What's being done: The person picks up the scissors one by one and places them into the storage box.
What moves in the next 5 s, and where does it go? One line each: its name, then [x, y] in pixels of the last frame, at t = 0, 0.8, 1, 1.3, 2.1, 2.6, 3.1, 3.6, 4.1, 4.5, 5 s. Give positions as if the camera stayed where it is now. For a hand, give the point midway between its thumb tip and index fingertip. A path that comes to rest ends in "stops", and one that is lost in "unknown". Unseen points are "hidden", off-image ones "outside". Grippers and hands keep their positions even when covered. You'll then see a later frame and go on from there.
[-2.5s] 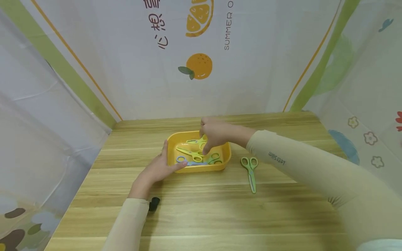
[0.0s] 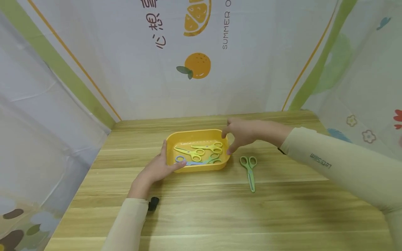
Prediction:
light green scissors: [250, 172] [250, 172] [250, 172] [250, 172] [252, 172] [253, 173] [252, 171] [252, 171] [253, 170] [253, 170] [256, 166]
right hand: [222, 146] [240, 159] [242, 163] [246, 169] [255, 180] [255, 179] [257, 175] [258, 175] [258, 175] [259, 174] [260, 172]

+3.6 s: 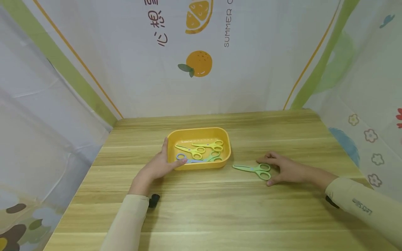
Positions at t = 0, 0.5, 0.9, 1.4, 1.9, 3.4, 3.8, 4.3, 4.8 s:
light green scissors: [253, 169] [253, 168] [253, 168] [257, 164] [256, 146] [240, 128] [231, 124] [221, 123] [208, 134]
right hand: [258, 173] [258, 173] [259, 172] [261, 170] [261, 152] [245, 135] [236, 132] [225, 131] [210, 140]

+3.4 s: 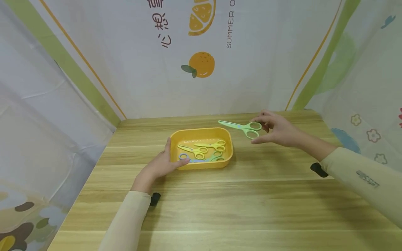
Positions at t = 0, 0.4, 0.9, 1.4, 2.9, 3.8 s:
light green scissors: [242, 128] [234, 124] [224, 123] [211, 134] [197, 146] [195, 149]
right hand: [247, 135] [238, 132] [227, 131] [212, 139] [198, 152] [199, 150]

